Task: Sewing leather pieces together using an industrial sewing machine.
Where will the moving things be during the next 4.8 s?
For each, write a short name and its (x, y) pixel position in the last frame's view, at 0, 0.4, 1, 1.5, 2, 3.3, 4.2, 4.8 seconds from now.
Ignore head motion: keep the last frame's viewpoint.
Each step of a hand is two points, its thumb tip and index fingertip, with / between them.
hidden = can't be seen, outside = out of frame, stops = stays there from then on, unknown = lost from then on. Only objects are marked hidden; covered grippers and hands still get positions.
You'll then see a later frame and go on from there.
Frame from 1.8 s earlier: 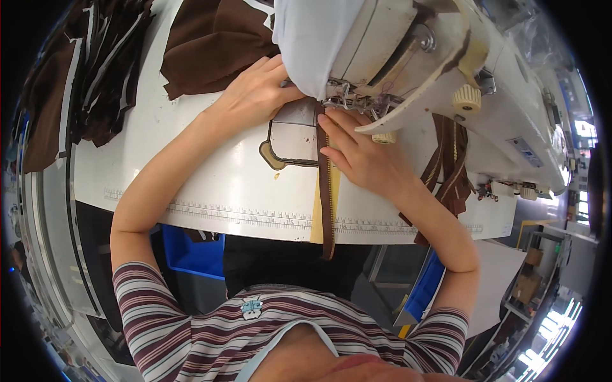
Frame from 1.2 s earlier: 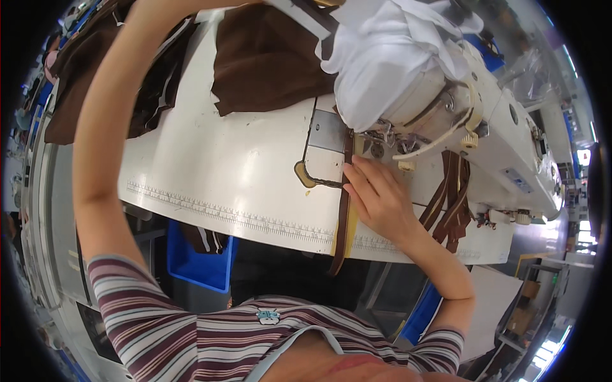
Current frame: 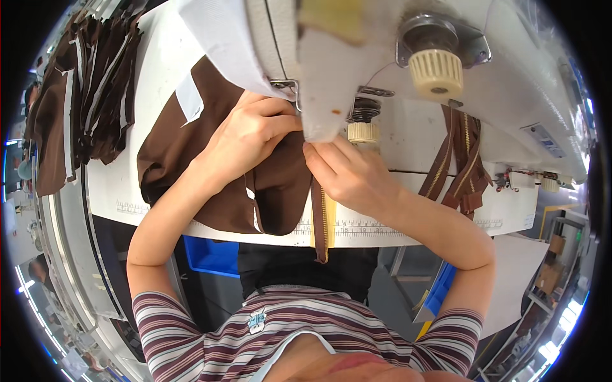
brown fabric panel with white strips: (206, 138) (205, 141) (198, 121) (190, 133) (132, 178) (204, 121) (198, 78) (190, 70)
brown zipper with gold teeth: (318, 191) (320, 191) (323, 181) (318, 181) (317, 181) (318, 138) (316, 108) (314, 104)
left hand: (284, 131)/(298, 124) (286, 134)/(300, 126) (282, 126)/(300, 108) (283, 131)/(299, 113) (173, 99)/(165, 87) (297, 188)/(301, 177) (294, 124)/(303, 118) (288, 118)/(301, 111)
right hand: (325, 162)/(315, 150) (328, 164)/(317, 150) (331, 149)/(320, 127) (413, 88)/(413, 82) (331, 253)/(320, 238) (332, 195)/(326, 183) (361, 134)/(352, 128) (364, 127)/(333, 111)

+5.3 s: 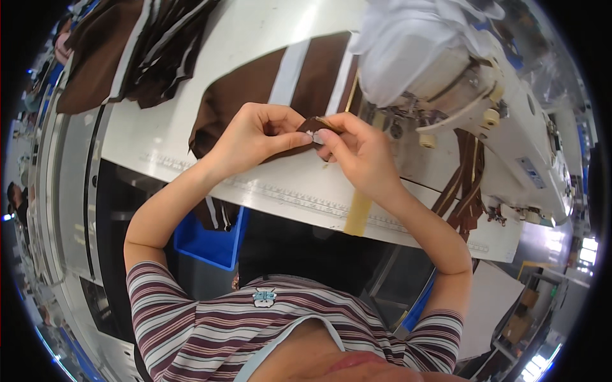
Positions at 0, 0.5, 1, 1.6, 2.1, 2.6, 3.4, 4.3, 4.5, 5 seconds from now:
brown fabric panel with white strips: (273, 91) (254, 139) (186, 212) hidden hidden (215, 213) stops
brown zipper with gold teeth: (350, 91) (304, 127) (158, 192) hidden hidden hidden hidden hidden hidden hidden
brown zipper with gold teeth: hidden hidden hidden (428, 169) (391, 194) (360, 212) (307, 241) (322, 198) (333, 208) (352, 178)
brown fabric panel with white strips: (100, 57) (100, 57) (100, 57) (100, 57) (100, 57) (100, 57) (118, 79) (232, 171) (238, 168) (278, 184)
left hand: (307, 137)/(306, 131) (215, 100)/(209, 82) (173, 231)/(161, 228) (403, 173)/(408, 178) (383, 204)/(391, 199) (319, 238)/(331, 246) (117, 132)/(116, 111) (274, 124)/(283, 86) (282, 85)/(279, 60) (354, 127)/(353, 124)
right hand: (324, 136)/(322, 124) (280, 208)/(277, 202) (377, 204)/(372, 195) (412, 205)/(420, 204) (416, 176)/(410, 162) (328, 242)/(332, 234) (315, 240)/(310, 237) (329, 202)/(315, 193) (337, 187)/(327, 176) (371, 135)/(370, 136)

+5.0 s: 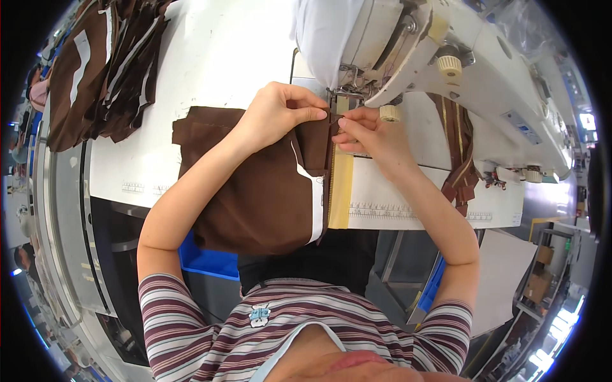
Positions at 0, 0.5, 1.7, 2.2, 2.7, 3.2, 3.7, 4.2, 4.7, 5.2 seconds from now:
brown zipper with gold teeth: (331, 167) (335, 147) (335, 148) (335, 135) (333, 205) (330, 178) (332, 174) (337, 176) (336, 159) (335, 151)
brown fabric panel with white strips: (258, 186) (262, 187) (265, 187) (265, 183) (251, 165) (239, 115) (245, 97) (256, 157) (261, 134) (257, 100)
left hand: (322, 114)/(322, 111) (324, 116)/(326, 109) (315, 109)/(314, 94) (318, 96)/(319, 82) (313, 184)/(317, 179) (212, 194)/(197, 184) (206, 133)/(202, 120) (304, 252)/(314, 240) (302, 218)/(313, 203) (310, 165)/(319, 152)
right hand: (342, 119)/(342, 120) (339, 119)/(337, 121) (345, 140)/(336, 119) (401, 110)/(405, 100) (351, 223)/(342, 202) (337, 224)/(329, 216) (339, 225)/(330, 215) (347, 239)/(338, 227) (346, 216)/(340, 205) (338, 186)/(337, 167)

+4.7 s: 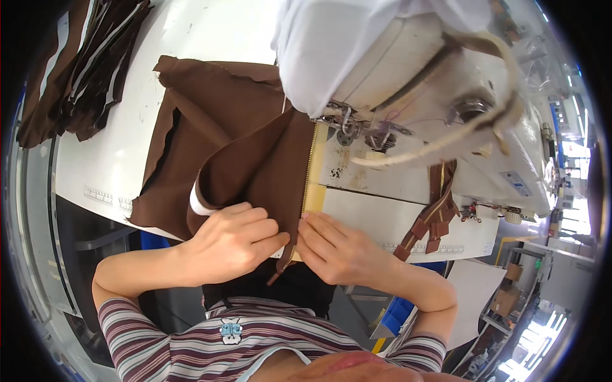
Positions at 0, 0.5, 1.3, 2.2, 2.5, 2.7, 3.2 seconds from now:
brown zipper with gold teeth: (307, 186) (307, 178) (307, 166) (312, 174) (325, 178) (311, 176) (326, 207)
brown fabric panel with white strips: (229, 148) (230, 107) (221, 78) (221, 61) (213, 55) (212, 57) (218, 40)
left hand: (266, 249)/(279, 235) (278, 194)/(288, 182) (287, 141)/(295, 138) (290, 133)/(299, 127) (278, 116)/(288, 111) (279, 147)/(287, 130) (271, 109)/(293, 102)
right hand: (313, 248)/(307, 236) (306, 217)/(307, 197) (309, 197)/(312, 180) (325, 179)/(313, 165) (348, 148)/(344, 139) (329, 160)/(328, 151) (313, 162)/(313, 134)

